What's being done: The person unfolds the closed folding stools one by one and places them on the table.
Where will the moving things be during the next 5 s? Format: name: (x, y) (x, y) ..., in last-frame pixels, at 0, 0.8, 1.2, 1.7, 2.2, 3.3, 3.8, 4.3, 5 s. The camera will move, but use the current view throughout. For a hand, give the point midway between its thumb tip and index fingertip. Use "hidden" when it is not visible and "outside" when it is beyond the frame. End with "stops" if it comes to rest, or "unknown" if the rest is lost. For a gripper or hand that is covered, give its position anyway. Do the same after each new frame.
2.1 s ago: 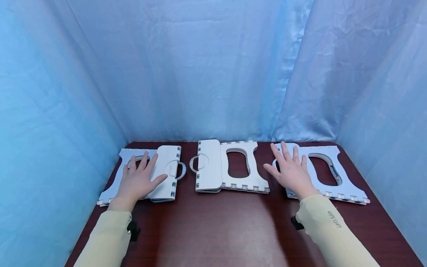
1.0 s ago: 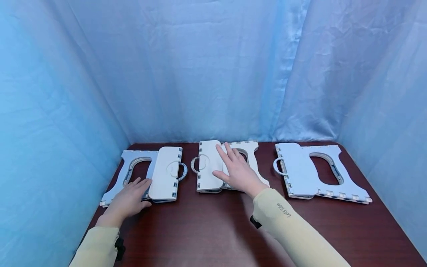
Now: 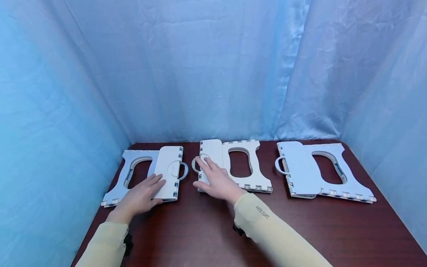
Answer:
light blue and white folding stool: (148, 175) (148, 175) (149, 175) (149, 178) (150, 179) (151, 181) (152, 180) (154, 179) (157, 179)
left hand: (165, 190) (148, 191) (146, 192) (144, 195) (145, 199) (144, 202) (145, 199) (150, 199) (153, 199)
right hand: (197, 169) (191, 175) (191, 175) (188, 180) (183, 186) (188, 183) (190, 180) (194, 176) (196, 175)

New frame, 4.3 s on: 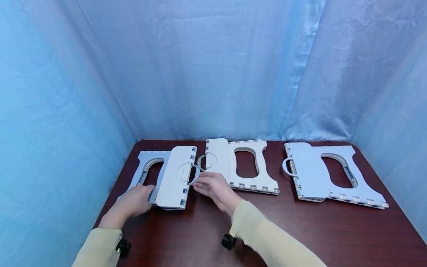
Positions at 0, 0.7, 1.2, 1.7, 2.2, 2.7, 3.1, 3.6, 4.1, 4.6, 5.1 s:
light blue and white folding stool: (160, 177) (162, 177) (164, 177) (166, 176) (167, 176) (168, 175) (171, 174) (173, 173) (175, 172) (177, 171) (178, 170)
left hand: (155, 197) (158, 197) (160, 197) (161, 196) (162, 197) (165, 196) (167, 196) (170, 196) (172, 195) (175, 195) (177, 193)
right hand: (200, 175) (201, 174) (204, 172) (205, 172) (206, 170) (208, 169) (209, 166) (210, 162) (209, 157) (209, 154) (208, 150)

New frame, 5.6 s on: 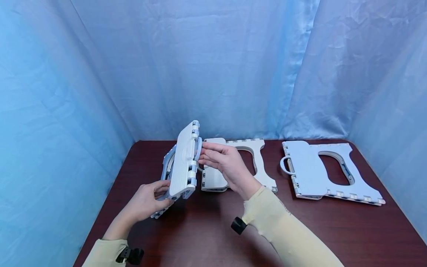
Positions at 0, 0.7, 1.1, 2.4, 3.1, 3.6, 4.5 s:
left hand: (175, 191) (181, 187) (183, 187) (186, 187) (184, 188) stops
right hand: (203, 148) (200, 143) (201, 143) (193, 148) (194, 172) (189, 184) (186, 192)

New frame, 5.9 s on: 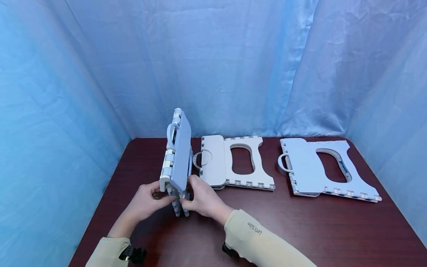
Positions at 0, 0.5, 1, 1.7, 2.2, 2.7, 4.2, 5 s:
light blue and white folding stool: (177, 162) (174, 162) (173, 163) (171, 163) (169, 164) (168, 163) stops
left hand: (177, 188) (173, 189) (170, 190) (165, 189) (160, 190) (157, 189) (153, 189) (151, 188)

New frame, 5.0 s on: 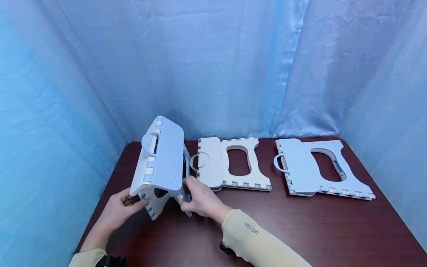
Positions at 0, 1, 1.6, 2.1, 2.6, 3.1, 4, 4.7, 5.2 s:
left hand: (148, 191) (145, 190) (143, 191) (141, 191) (139, 192) (138, 191) (136, 192) (134, 194) (114, 177)
right hand: (183, 194) (184, 193) (184, 193) (184, 193) (184, 193) (184, 192) (184, 193) (182, 191) (189, 175)

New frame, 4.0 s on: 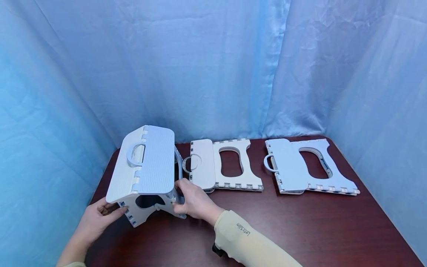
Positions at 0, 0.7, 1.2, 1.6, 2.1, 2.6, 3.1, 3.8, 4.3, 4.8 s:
left hand: (128, 199) (126, 200) (104, 184) (118, 173) (132, 171) (135, 173) (136, 175) (136, 177) (135, 173) (135, 171)
right hand: (176, 197) (175, 195) (181, 178) (175, 170) (165, 171) (160, 174) (159, 174) (159, 175) stops

